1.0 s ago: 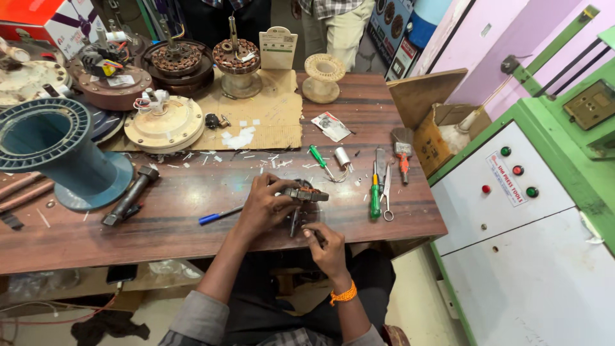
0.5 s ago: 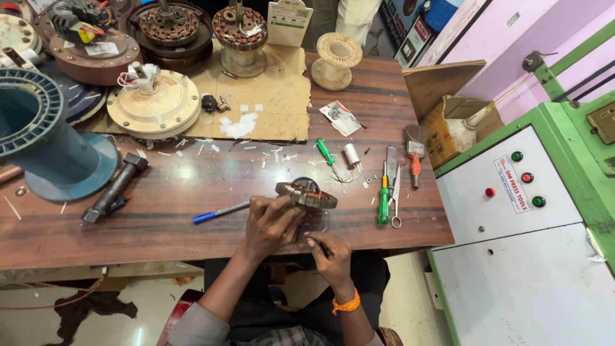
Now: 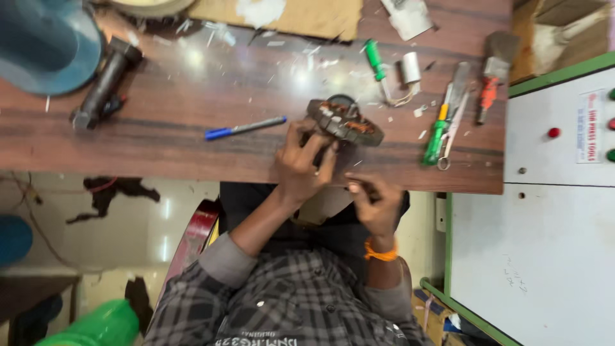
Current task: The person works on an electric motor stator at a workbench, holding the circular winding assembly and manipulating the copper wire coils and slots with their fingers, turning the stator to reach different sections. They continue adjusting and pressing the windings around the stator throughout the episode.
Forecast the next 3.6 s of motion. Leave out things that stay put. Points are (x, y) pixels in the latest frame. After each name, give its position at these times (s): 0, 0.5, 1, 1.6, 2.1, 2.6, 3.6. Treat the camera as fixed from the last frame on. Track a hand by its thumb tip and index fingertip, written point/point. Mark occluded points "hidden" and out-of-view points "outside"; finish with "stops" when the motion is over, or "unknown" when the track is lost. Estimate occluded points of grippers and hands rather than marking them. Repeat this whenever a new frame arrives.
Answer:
left hand: (332, 145)/(326, 141) (336, 145)/(330, 146) (341, 152)/(347, 145) (340, 148)/(362, 129) (339, 150)/(338, 141) (339, 136)/(329, 140) (318, 159)/(331, 137)
right hand: (350, 182)/(350, 175) (368, 107)/(376, 107) (382, 105)/(385, 108) (345, 159)/(349, 157) (353, 173)/(358, 165) (362, 104)/(365, 100) (333, 173)/(338, 165)

